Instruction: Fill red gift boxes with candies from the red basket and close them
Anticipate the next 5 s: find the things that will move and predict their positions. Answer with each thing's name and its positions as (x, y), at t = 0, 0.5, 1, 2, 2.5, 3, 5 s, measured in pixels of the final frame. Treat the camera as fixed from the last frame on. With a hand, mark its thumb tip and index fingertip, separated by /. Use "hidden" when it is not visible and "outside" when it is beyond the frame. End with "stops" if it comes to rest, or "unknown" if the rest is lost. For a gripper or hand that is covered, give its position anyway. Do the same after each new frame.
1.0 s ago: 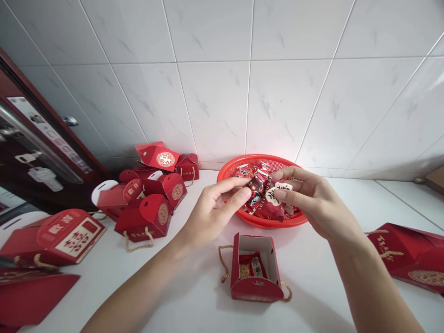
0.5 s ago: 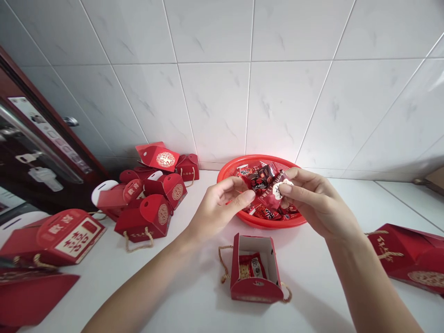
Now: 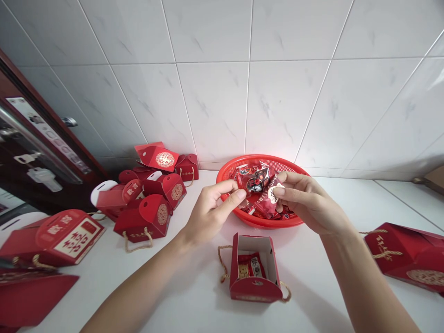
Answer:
red gift box with rope handles: (255, 270) (255, 270) (255, 270) (255, 270) (255, 270) (255, 270) (253, 285)
red candy packet with white round label: (272, 195) (273, 202) (270, 206) (273, 204) (275, 219) (301, 281) (274, 240)
red and black wrapped candy: (253, 185) (252, 192) (255, 194) (249, 191) (249, 197) (253, 258) hidden
left hand: (246, 190)/(240, 207) (244, 195)/(232, 212) (249, 199)/(243, 214) (241, 188)/(236, 203) (241, 190)/(238, 202) (246, 246)/(232, 260) (254, 276)/(251, 278)
right hand: (271, 190)/(274, 191) (272, 198)/(275, 196) (268, 205)/(271, 206) (273, 198)/(274, 194) (274, 213)/(277, 215) (303, 285)/(291, 311) (279, 238)/(281, 245)

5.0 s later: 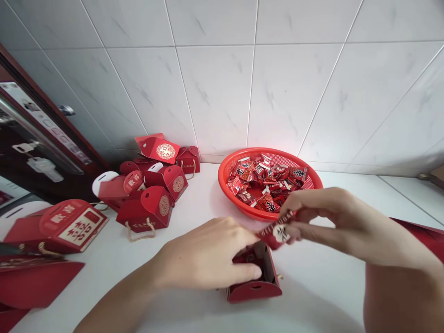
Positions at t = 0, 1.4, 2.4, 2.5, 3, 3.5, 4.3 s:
red gift box with rope handles: (255, 276) (252, 271) (252, 271) (252, 271) (252, 271) (254, 285) (253, 269)
red candy packet with white round label: (277, 232) (264, 203) (263, 204) (263, 204) (266, 231) (256, 280) (240, 271)
left hand: (256, 266)/(253, 269) (255, 207)/(243, 223) (253, 210)/(244, 225) (254, 209)/(245, 225) (243, 245)/(237, 231) (235, 243)/(223, 262) (235, 227)/(225, 241)
right hand: (283, 231)/(285, 237) (273, 203)/(268, 200) (271, 203)/(271, 201) (270, 204)/(271, 202) (277, 225)/(273, 228) (269, 271)/(268, 292) (291, 249)/(281, 250)

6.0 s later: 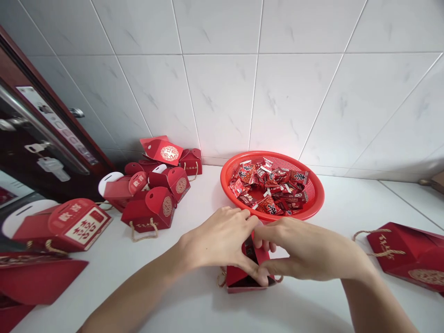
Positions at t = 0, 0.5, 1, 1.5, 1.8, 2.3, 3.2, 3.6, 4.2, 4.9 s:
red gift box with rope handles: (250, 263) (247, 261) (246, 259) (247, 258) (247, 258) (247, 259) (247, 259) (247, 259) (248, 266) (247, 271)
left hand: (274, 284)/(253, 246) (236, 248)/(256, 236) (229, 244)/(236, 240) (235, 257)/(229, 248) (234, 261)/(230, 247) (233, 261)/(229, 247) (234, 258)/(227, 248) (236, 259)/(229, 247) (237, 263)/(235, 251) (221, 267)/(235, 241)
right hand: (266, 267)/(265, 262) (274, 278)/(266, 269) (265, 254)/(290, 265) (268, 251)/(287, 253) (267, 254)/(287, 262) (267, 253)/(287, 268) (268, 255)/(285, 265) (273, 248)/(276, 248) (270, 255)/(257, 246) (279, 248)/(292, 260)

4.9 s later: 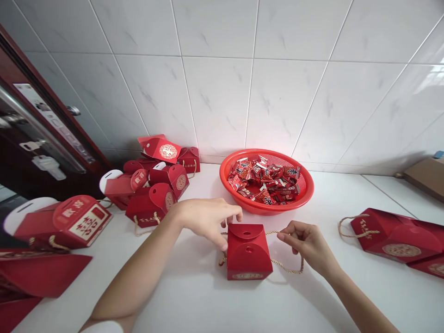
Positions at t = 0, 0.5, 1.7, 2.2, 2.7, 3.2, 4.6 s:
red gift box with rope handles: (248, 253) (248, 253) (263, 234) (253, 252) (258, 242) (308, 236) (365, 230)
left hand: (225, 250)/(236, 229) (227, 230)/(238, 218) (260, 213)/(260, 214) (268, 218)/(270, 214) (267, 217)/(269, 212) (262, 210)/(262, 210) (251, 205)/(252, 205)
right hand: (276, 232)/(287, 244) (294, 230)/(290, 225) (275, 217)/(268, 208) (261, 224)/(256, 212) (268, 214)/(264, 202) (319, 202)/(320, 201) unknown

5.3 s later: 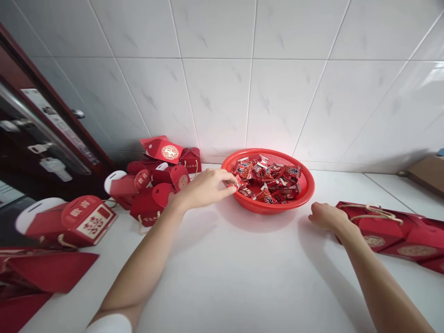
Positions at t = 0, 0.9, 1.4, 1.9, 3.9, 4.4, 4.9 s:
red gift box with rope handles: (151, 203) (163, 211) (228, 239) (251, 236) (251, 247) stops
left hand: (236, 187)/(237, 187) (179, 196)/(180, 189) (227, 229)/(234, 242) unknown

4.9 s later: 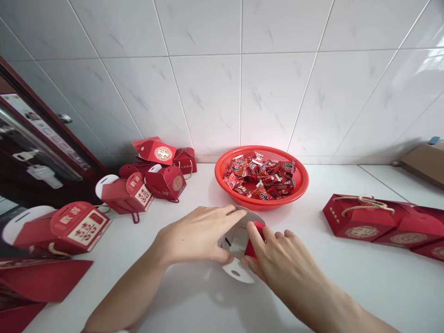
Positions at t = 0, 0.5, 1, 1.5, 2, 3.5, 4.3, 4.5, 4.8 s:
red gift box with rope handles: (243, 244) (243, 235) (256, 234) (255, 232) (250, 237) (239, 239) stops
left hand: (231, 251)/(248, 221) (231, 244)/(244, 216) (239, 233)/(253, 213) (254, 240)/(254, 203) (260, 250)/(248, 201) (253, 262)/(244, 199) (247, 199)/(249, 194) (253, 179)/(251, 181) (257, 162)/(250, 178)
right hand: (250, 253)/(251, 236) (262, 245)/(267, 216) (274, 235)/(282, 218) (274, 238)/(283, 233) (269, 247)/(275, 235) (283, 185)/(280, 186) (273, 173)/(279, 174) (272, 168)/(274, 167) (258, 177)/(261, 174)

